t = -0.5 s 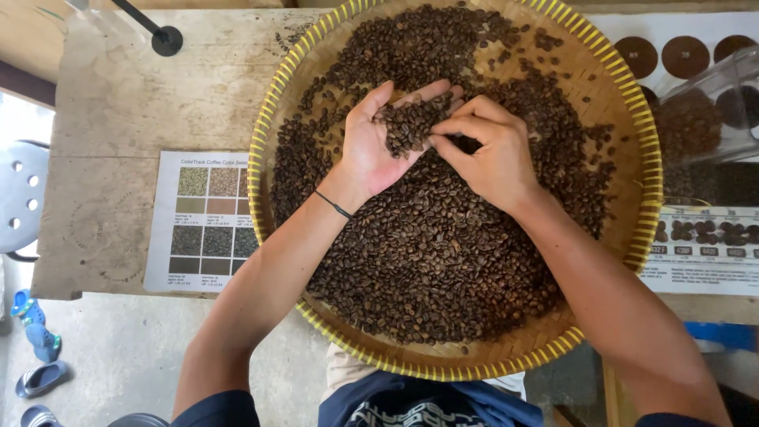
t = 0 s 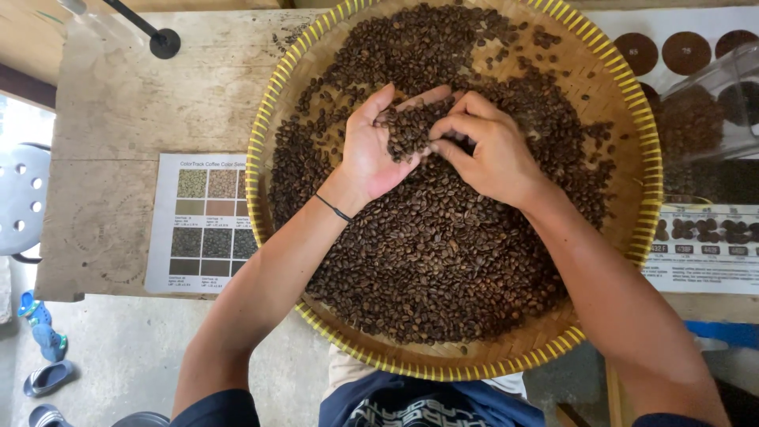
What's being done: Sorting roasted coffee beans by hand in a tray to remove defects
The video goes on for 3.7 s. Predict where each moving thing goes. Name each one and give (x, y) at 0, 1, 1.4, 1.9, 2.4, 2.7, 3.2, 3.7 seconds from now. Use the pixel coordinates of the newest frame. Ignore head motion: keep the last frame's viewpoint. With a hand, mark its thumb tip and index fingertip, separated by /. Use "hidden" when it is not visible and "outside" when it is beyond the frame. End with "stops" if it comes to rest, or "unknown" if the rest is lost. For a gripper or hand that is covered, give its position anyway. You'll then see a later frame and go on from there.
handful of roasted coffee beans: (412, 128) (426, 141) (429, 146) (426, 148) (429, 146) (429, 146) (421, 143) (428, 139)
left hand: (393, 85)/(446, 87) (411, 95)/(457, 108) (416, 99)/(462, 117) (413, 100)/(455, 117) (412, 93)/(456, 116) (409, 94)/(453, 117) (406, 98)/(448, 114) (405, 92)/(455, 107)
right hand: (436, 144)/(434, 135) (449, 120)/(442, 105) (452, 117)/(449, 111) (441, 133)/(430, 121) (451, 123)/(443, 109) (448, 124)/(439, 113) (440, 135)/(434, 129) (481, 106)/(478, 105)

